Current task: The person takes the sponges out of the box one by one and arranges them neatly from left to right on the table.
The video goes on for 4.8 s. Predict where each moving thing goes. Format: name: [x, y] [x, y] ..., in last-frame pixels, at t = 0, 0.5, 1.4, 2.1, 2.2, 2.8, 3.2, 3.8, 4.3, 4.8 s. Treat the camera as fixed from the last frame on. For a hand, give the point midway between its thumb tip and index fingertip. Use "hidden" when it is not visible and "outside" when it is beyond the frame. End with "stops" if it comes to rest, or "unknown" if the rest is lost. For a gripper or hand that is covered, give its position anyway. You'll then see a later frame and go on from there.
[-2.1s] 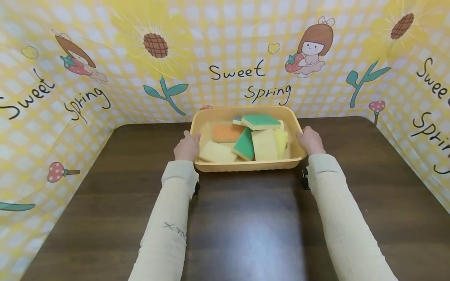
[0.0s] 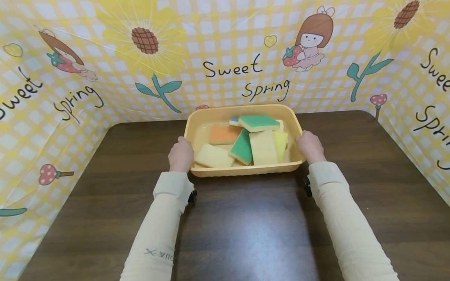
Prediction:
yellow plastic tray: [244, 140] [244, 144] [246, 149] [246, 152] [246, 153] [247, 156] [248, 158] [248, 162] [248, 164] [248, 166]
green-topped sponge: [259, 123] [259, 125] [261, 130] [261, 134] [261, 134] [263, 138] [263, 140] [264, 143] stops
pale yellow sponge: [264, 148] [264, 150] [265, 157] [266, 162] [266, 162] [268, 167] [268, 169] [269, 173] [270, 176] [270, 178]
bright yellow sponge: [281, 144] [281, 147] [283, 152] [283, 157] [283, 157] [286, 162] [287, 164] [287, 167] [288, 169] [288, 171]
left hand: [179, 143] [178, 146] [178, 152] [177, 155] [177, 156] [178, 160] [177, 161] [176, 165] [176, 168] [176, 171]
right hand: [292, 139] [292, 140] [294, 146] [296, 151] [296, 151] [298, 156] [299, 158] [300, 162] [301, 164] [302, 166]

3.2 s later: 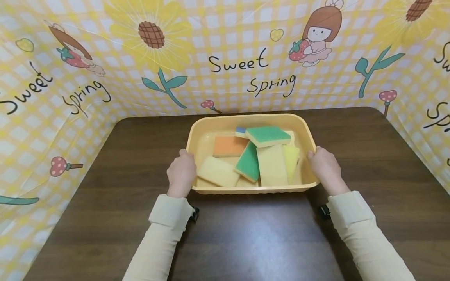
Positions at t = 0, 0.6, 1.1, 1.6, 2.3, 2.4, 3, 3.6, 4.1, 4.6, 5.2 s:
yellow plastic tray: [252, 154] [252, 158] [252, 159] [252, 162] stops
pale yellow sponge: [272, 165] [273, 169] [274, 172] [274, 174] stops
bright yellow sponge: [291, 160] [292, 163] [292, 165] [293, 167] stops
left hand: [182, 156] [181, 160] [181, 163] [180, 165] stops
right hand: [304, 154] [305, 158] [305, 161] [306, 163] [306, 164] [306, 164] [307, 163] [298, 141] [283, 143] stops

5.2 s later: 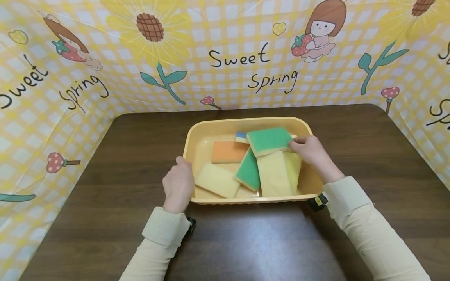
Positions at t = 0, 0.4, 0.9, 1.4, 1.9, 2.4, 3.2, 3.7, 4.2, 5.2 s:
green-topped sponge: [270, 140] [271, 139] [277, 133] [302, 117] [314, 110] [328, 111] [325, 127] [323, 129] stops
right hand: [282, 141] [282, 139] [290, 134] [314, 122] [323, 116] [336, 118] [330, 131] [329, 134] stops

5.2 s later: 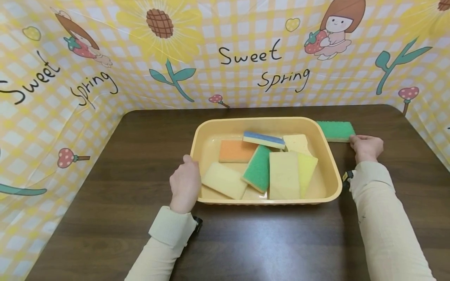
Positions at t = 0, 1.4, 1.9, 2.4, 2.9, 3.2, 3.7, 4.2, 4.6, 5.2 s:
right hand: [341, 137] [345, 112] [311, 125] [286, 150] [282, 156] [282, 158] [283, 158] [285, 156] [289, 157] [294, 159]

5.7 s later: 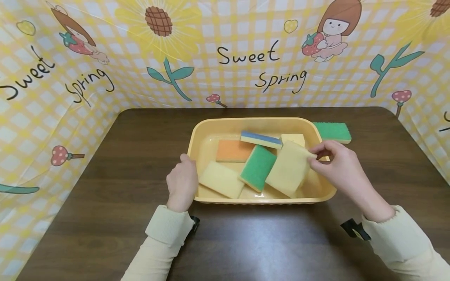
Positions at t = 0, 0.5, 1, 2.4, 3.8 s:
pale yellow sponge: [290, 169] [298, 159] [315, 145] [359, 139] [343, 153]
right hand: [301, 157] [313, 151] [333, 143] [372, 145] [348, 160]

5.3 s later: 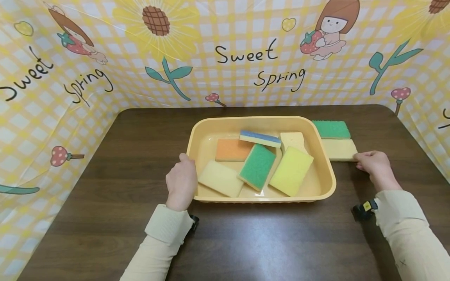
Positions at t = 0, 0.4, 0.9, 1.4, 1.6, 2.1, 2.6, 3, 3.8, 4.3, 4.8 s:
right hand: [344, 158] [345, 158] [346, 157] [349, 147] [345, 139] [314, 139] [297, 153] [296, 156] [295, 160] stops

